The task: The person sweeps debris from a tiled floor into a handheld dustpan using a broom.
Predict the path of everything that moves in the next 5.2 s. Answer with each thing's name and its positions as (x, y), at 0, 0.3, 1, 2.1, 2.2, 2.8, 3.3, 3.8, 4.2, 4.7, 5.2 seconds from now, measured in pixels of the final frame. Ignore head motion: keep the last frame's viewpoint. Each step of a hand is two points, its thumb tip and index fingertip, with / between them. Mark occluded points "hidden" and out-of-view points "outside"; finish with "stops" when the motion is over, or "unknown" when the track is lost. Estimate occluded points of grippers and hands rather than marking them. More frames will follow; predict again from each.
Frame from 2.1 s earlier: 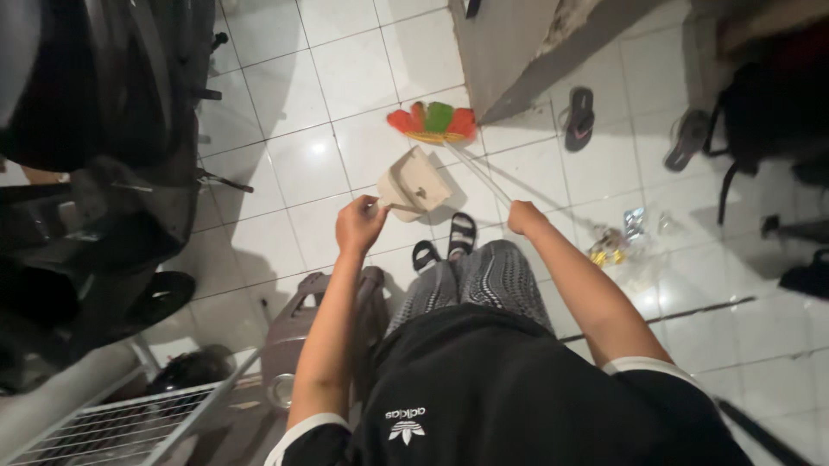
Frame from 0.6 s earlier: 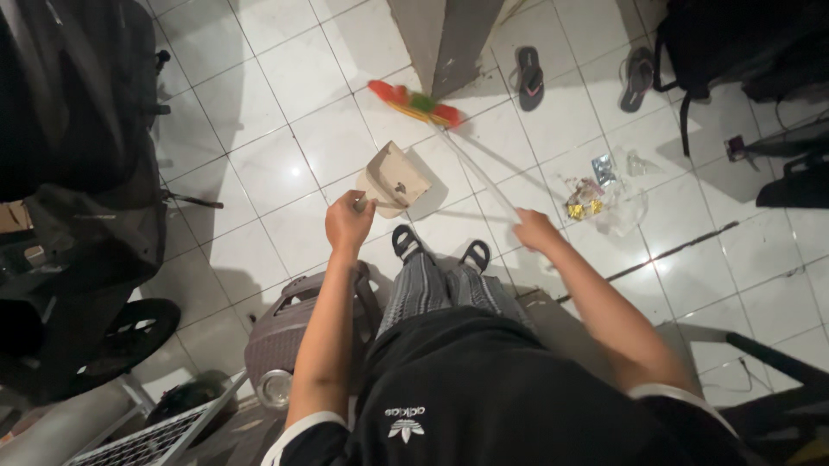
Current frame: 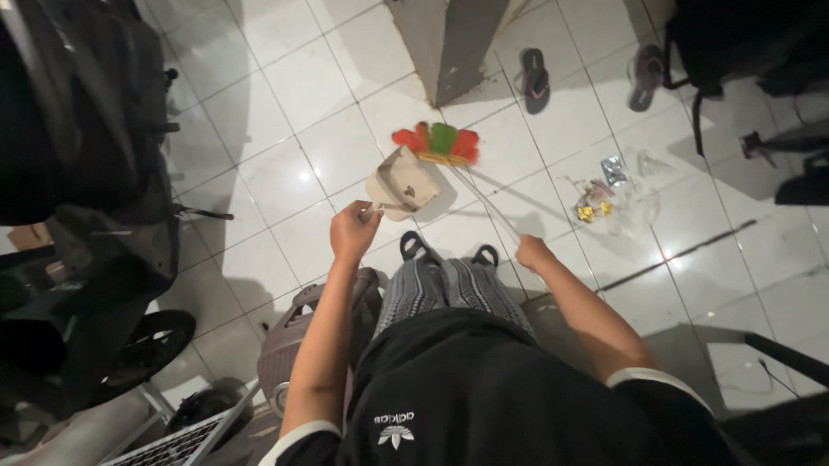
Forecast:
broom with red and green bristles: (440, 153) (459, 158) (441, 154) (488, 174) (453, 169) (313, 90) outside outside outside (218, 43) (268, 113)
beige long-handled dustpan: (403, 184) (411, 191) (396, 206) (453, 200) (428, 207) (261, 157) (160, 73) (110, 12) (111, 27) (157, 96) (232, 179)
left hand: (380, 213)/(369, 205) (384, 209)/(373, 201) (383, 217)/(375, 208) (419, 226)/(408, 219) (396, 232)/(384, 227) (233, 208)/(225, 208) (144, 128)/(138, 132) (95, 54)/(90, 61) (99, 65)/(98, 72) (149, 137)/(143, 143) (218, 214)/(212, 219)
right hand: (521, 248)/(518, 245) (549, 268)/(544, 261) (535, 242)/(538, 250) (630, 266)/(623, 268) (595, 248)/(590, 248) (436, 147)/(438, 150) (358, 53)/(367, 60) outside (268, 10)/(277, 18) (307, 72)/(315, 75) (359, 149)/(367, 149)

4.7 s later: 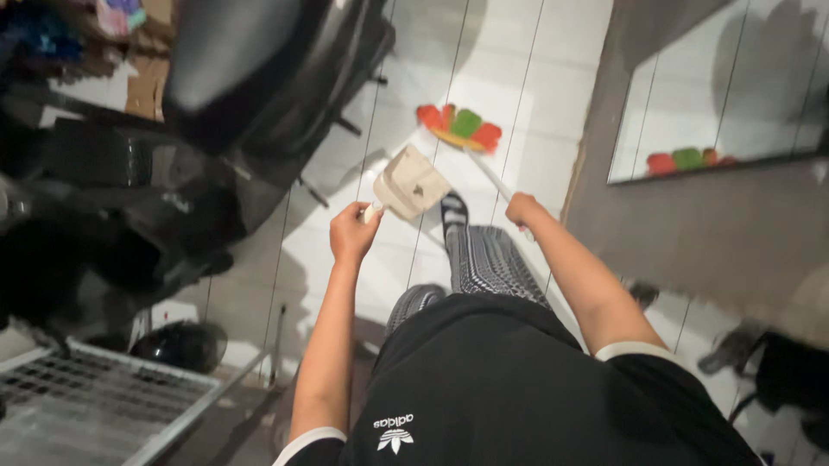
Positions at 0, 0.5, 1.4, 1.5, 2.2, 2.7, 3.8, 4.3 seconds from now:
broom with red and green bristles: (461, 135) (455, 212) (491, 314) (496, 328) (478, 358) (469, 362) (483, 399) (480, 420)
beige long-handled dustpan: (411, 184) (412, 281) (467, 391) (473, 405) outside outside outside outside
left hand: (381, 213)/(369, 208) (382, 303)/(371, 297) (440, 434)/(427, 426) (442, 446)/(430, 438) outside outside outside outside
right hand: (514, 212)/(515, 215) (505, 297)/(509, 297) (570, 395)/(566, 389) (573, 410)/(574, 403) (581, 449)/(585, 441) (551, 430)/(554, 428) (596, 419)/(602, 418) (582, 450)/(583, 444)

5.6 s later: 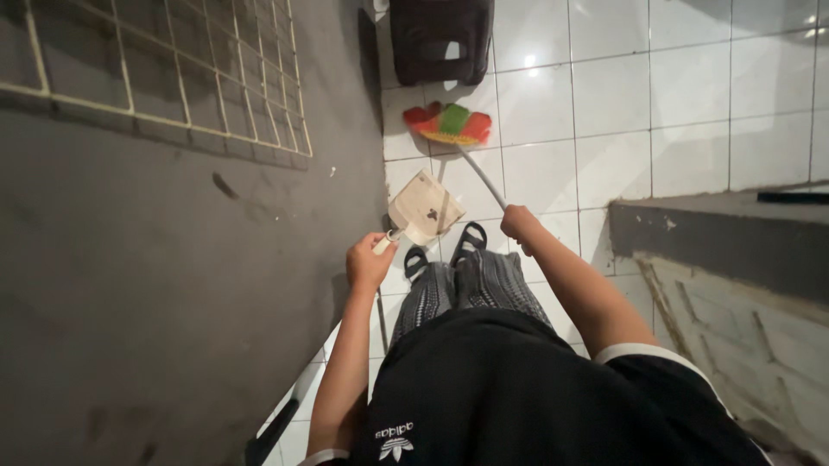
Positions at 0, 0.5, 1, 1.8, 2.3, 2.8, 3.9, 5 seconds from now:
broom with red and green bristles: (451, 132) (445, 169) (431, 165) (421, 180) (435, 227) (442, 248) (427, 277) (475, 275)
beige long-handled dustpan: (425, 208) (422, 224) (416, 223) (405, 262) (421, 298) (434, 337) (400, 369) (416, 379)
left hand: (395, 242)/(384, 238) (397, 256)/(387, 249) (392, 270)/(380, 262) (384, 303)/(373, 293) (397, 336)/(386, 325) (398, 373)/(386, 363) (372, 394)/(362, 382) (366, 405)/(359, 388)
right hand: (511, 226)/(511, 229) (507, 255)/(506, 258) (511, 225)/(515, 230) (486, 265)/(484, 261) (511, 305)/(502, 295) (553, 318)/(544, 303) (480, 362)/(484, 359) (524, 385)/(523, 377)

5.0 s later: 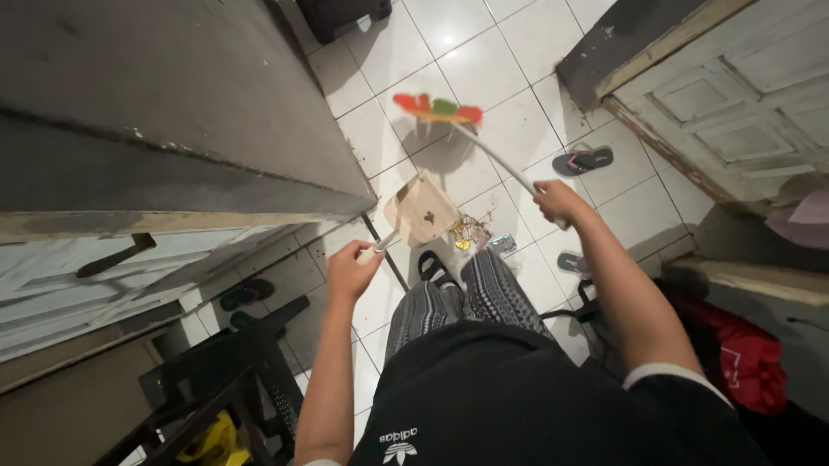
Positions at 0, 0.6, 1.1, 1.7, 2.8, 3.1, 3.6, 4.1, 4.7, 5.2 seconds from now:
broom with red and green bristles: (442, 114) (464, 142) (480, 198) (506, 210) (487, 259) (464, 287) (440, 315) (408, 278) (413, 323) (376, 315)
beige long-handled dustpan: (421, 211) (429, 244) (467, 266) (487, 281) (457, 366) (440, 387) (418, 404) (414, 423) (403, 423) (385, 429)
gold foil wrapper: (461, 236) (461, 236) (461, 236) (461, 236) (461, 236) (423, 259) (423, 277) stops
crumpled clear plastic: hidden (469, 268) (469, 268) (469, 268) (469, 268) (457, 285) (460, 321) (453, 338) stops
left hand: (382, 254)/(370, 247) (406, 278)/(392, 272) (435, 308)/(420, 303) (452, 340)/(436, 336) (424, 401)/(410, 395) (408, 422)/(393, 415) (393, 446)/(378, 440) outside/(373, 464) (382, 464)/(369, 460) outside
right hand: (535, 198)/(533, 196) (526, 228)/(527, 235) (557, 282)/(555, 285) (625, 291)/(615, 270) (556, 352)/(556, 346) (537, 371)/(540, 372) (546, 376)/(543, 369) (482, 328)/(479, 321) (516, 378)/(518, 372) (495, 346)/(485, 330)

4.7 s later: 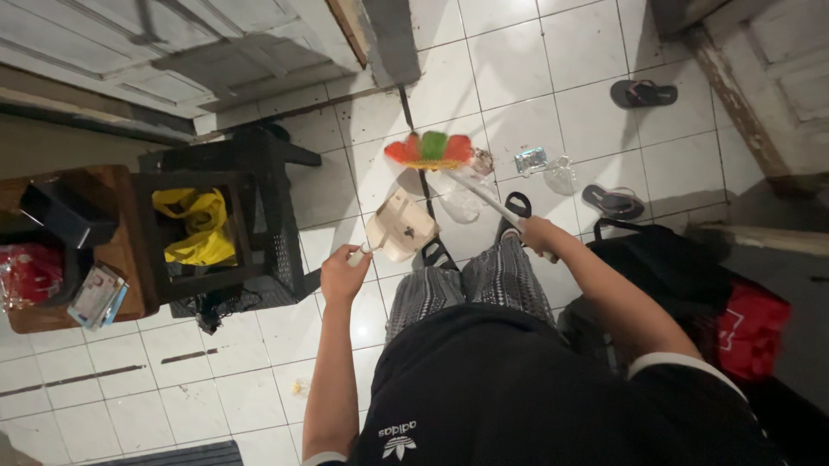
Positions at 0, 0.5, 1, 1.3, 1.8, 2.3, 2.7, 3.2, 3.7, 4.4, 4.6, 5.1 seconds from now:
broom with red and green bristles: (433, 157) (401, 124) (408, 137) (422, 144) (550, 117) (703, 143) (803, 147) (760, 143) (691, 128) (593, 142) (577, 148) (619, 82)
beige long-handled dustpan: (402, 225) (382, 226) (397, 219) (416, 213) (497, 194) (646, 169) (718, 155) (684, 157) (623, 156) (580, 170) (577, 174) (569, 183)
left hand: (370, 255)/(358, 251) (360, 260)/(347, 256) (355, 255)/(341, 252) (373, 238)/(360, 233) (436, 199)/(421, 189) (586, 173)/(571, 164) (660, 168)/(642, 159) (642, 178)/(625, 168) (590, 185)/(572, 175) (542, 197)/(527, 191) (540, 200)/(523, 194) (534, 213)/(517, 208)
right hand: (523, 237)/(525, 236) (514, 186)/(507, 173) (501, 223)/(497, 214) (511, 227)/(508, 224) (600, 281)/(599, 254) (717, 297)/(719, 276) (791, 272)/(780, 268) (736, 256)/(735, 252) (705, 242)/(699, 240) (642, 252)/(639, 255) (633, 249)/(633, 254) (706, 206)/(690, 195)

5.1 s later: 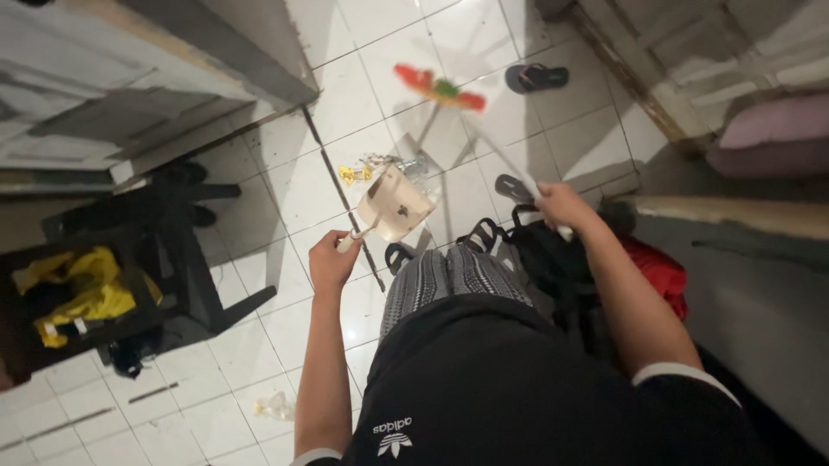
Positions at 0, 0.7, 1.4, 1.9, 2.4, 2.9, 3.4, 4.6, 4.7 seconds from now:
broom with red and green bristles: (443, 95) (404, 166) (389, 93) (350, 171) (401, 127) (409, 167) (360, 194) (316, 201) (315, 209)
beige long-handled dustpan: (394, 205) (368, 227) (337, 227) (319, 242) (325, 236) (332, 230) (322, 243) (296, 278) (296, 284)
crumpled clear plastic: (384, 201) (384, 201) (384, 201) (384, 201) (384, 201) hidden hidden (362, 214) (361, 219)
left hand: (360, 240)/(348, 236) (341, 267)/(330, 263) (317, 270)/(305, 267) (294, 280)/(284, 278) (291, 275)/(281, 271) (301, 264)/(291, 259) (295, 272)/(285, 267) (289, 325)/(282, 327) (291, 328)/(283, 331)
right hand: (542, 202)/(531, 192) (483, 246)/(486, 243) (461, 178)/(464, 175) (444, 232)/(440, 218) (498, 233)/(497, 216) (457, 263)/(461, 266) (449, 283)/(441, 278) (421, 247)/(421, 241) (420, 246)/(418, 241)

